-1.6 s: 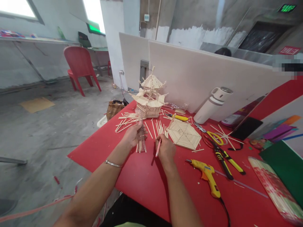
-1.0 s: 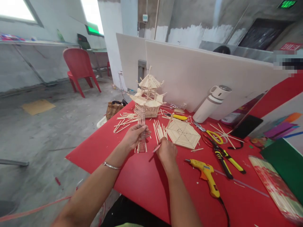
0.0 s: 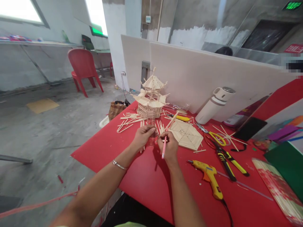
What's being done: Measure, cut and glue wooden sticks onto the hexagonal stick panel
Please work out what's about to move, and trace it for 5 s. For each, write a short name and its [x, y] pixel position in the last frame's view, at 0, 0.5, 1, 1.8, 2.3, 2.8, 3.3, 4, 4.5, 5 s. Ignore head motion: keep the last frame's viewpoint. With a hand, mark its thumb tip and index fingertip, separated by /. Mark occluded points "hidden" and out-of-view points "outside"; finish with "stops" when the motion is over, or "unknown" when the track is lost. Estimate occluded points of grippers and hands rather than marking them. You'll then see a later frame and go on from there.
pink pencil: [164, 147] [160, 150] [161, 152] [159, 154] [159, 154] [159, 154] [159, 154] [159, 154] [173, 147] [172, 146]
thin wooden stick: [170, 123] [157, 129] [156, 129] [157, 130] [156, 129] [156, 128] [157, 127] [155, 128] [151, 131] [152, 132]
right hand: [161, 138]/[162, 138] [156, 141]/[155, 142] [156, 141]/[156, 144] [155, 143]/[154, 145] [155, 143]/[153, 145] [155, 143]/[153, 146] [155, 144]/[153, 146] [154, 143]/[152, 146] [170, 137]/[159, 132] [160, 134]/[158, 134]

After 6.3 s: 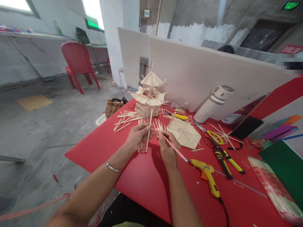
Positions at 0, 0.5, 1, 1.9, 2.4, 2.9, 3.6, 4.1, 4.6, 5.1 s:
clear plastic ruler: [145, 129] [141, 129] [141, 129] [150, 130] [152, 125] stops
pink pencil: [173, 146] [159, 150] [157, 149] [157, 148] [169, 146] [162, 151] [156, 153] stops
thin wooden stick: hidden hidden hidden [166, 130] [171, 121] [158, 129] [156, 124] [156, 125] stops
left hand: [151, 127]/[150, 126] [140, 123]/[140, 123] [141, 124]/[143, 124] [152, 127]/[152, 128] [157, 127]/[157, 127] [154, 126]/[153, 127] [157, 132]/[156, 130] stops
right hand: [162, 134]/[160, 132] [152, 141]/[151, 142] [158, 141]/[156, 141] [165, 145]/[163, 144] [165, 138]/[167, 137] [155, 139]/[157, 140] [156, 140]/[154, 141] [153, 142]/[152, 145] [155, 142]/[152, 147] [154, 144]/[152, 146]

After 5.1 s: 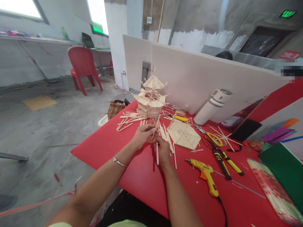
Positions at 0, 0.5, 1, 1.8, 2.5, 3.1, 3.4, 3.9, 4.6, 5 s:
pink pencil: [157, 153] [157, 153] [158, 154] [158, 155] [158, 155] [158, 154] [158, 154] [173, 149] stops
thin wooden stick: [156, 126] [156, 126] [154, 128] [154, 128] [153, 129] [153, 129] [153, 129] [152, 130] [154, 131] [154, 132]
right hand: [155, 144]/[153, 145] [156, 144]/[153, 145] [152, 143]/[151, 146] [150, 144]/[151, 147] [151, 144]/[150, 147] [150, 144]/[150, 147] [150, 144]/[150, 147] [170, 135]/[160, 130] [162, 134]/[157, 132] [163, 134]/[157, 133]

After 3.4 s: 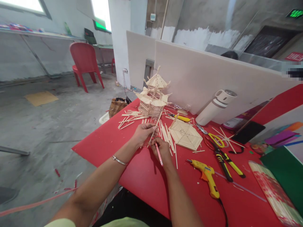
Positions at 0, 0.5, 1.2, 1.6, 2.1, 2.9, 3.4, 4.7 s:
clear plastic ruler: [152, 125] [150, 126] [153, 127] [153, 128] [153, 127] [136, 122] [147, 130] [156, 124]
pink pencil: [159, 154] [175, 149] [173, 148] [174, 148] [175, 148] [161, 148] [166, 148] [161, 153]
thin wooden stick: hidden hidden hidden hidden hidden hidden [167, 130] [159, 127]
left hand: [159, 128]/[157, 128] [158, 127]/[156, 127] [160, 129]/[157, 129] [161, 129]/[158, 130] [159, 129]/[158, 129] [138, 116]/[138, 116] [149, 124]/[151, 124] [161, 131]/[161, 128]
right hand: [151, 143]/[152, 146] [172, 135]/[162, 129] [164, 134]/[159, 132] [165, 134]/[159, 133] [167, 134]/[162, 132] [156, 142]/[155, 144] [164, 140]/[163, 140] [158, 142]/[157, 144]

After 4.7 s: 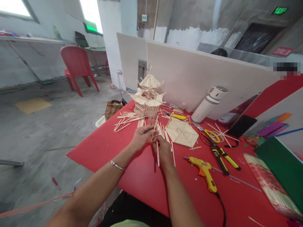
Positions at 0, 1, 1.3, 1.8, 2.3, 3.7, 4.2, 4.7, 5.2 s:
clear plastic ruler: [151, 125] [150, 125] [151, 125] [150, 125] [149, 124] [145, 129] [146, 129] [143, 129] [147, 129]
pink pencil: [158, 153] [157, 153] [156, 153] [156, 153] [157, 154] [158, 154] [157, 154] [170, 147] [171, 148]
thin wooden stick: [155, 127] [155, 127] [155, 127] [154, 127] [153, 127] [150, 130] [149, 130] [147, 130] [151, 132]
left hand: [156, 131]/[156, 128] [156, 131]/[156, 129] [156, 130]/[156, 129] [155, 129]/[154, 129] [154, 129]/[154, 128] [153, 129]/[152, 129] [153, 129]/[152, 129] [151, 126]/[150, 127] [155, 130]/[153, 131]
right hand: [155, 142]/[154, 144] [154, 142]/[152, 144] [155, 142]/[151, 144] [154, 143]/[151, 145] [154, 143]/[151, 145] [148, 147]/[150, 149] [147, 147]/[149, 148] [160, 134]/[156, 137] [158, 134]/[156, 133]

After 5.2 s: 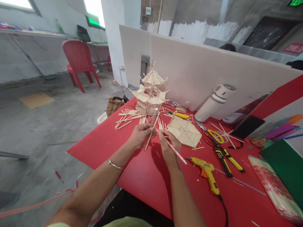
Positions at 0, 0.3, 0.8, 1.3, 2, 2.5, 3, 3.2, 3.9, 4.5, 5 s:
clear plastic ruler: [149, 127] [149, 128] [150, 127] [150, 127] [129, 118] [142, 128] [143, 128] [145, 129] [146, 124] [151, 122] [151, 122]
pink pencil: [173, 148] [174, 148] [175, 148] [175, 148] [160, 149] [162, 147] [162, 147] [161, 146] [165, 150] [159, 153] [158, 153]
thin wooden stick: hidden hidden hidden hidden hidden hidden [165, 129] [166, 129] [157, 118] [154, 124] [154, 125]
left hand: [157, 128]/[155, 130] [158, 129]/[155, 131] [158, 130]/[156, 131] [158, 130]/[156, 131] [133, 115]/[133, 115] [143, 121]/[145, 122] [148, 123]/[147, 124] [149, 124]/[149, 125] [151, 123]/[151, 124] [156, 129]/[155, 127] [156, 128]/[155, 129]
right hand: [161, 133]/[158, 132] [160, 133]/[158, 132] [161, 133]/[159, 132] [161, 133]/[158, 132] [153, 141]/[151, 141] [161, 139]/[161, 138] [165, 140]/[162, 139] [165, 140]/[163, 139] [159, 134]/[160, 136] [154, 138]/[153, 140] [153, 138]/[152, 140]

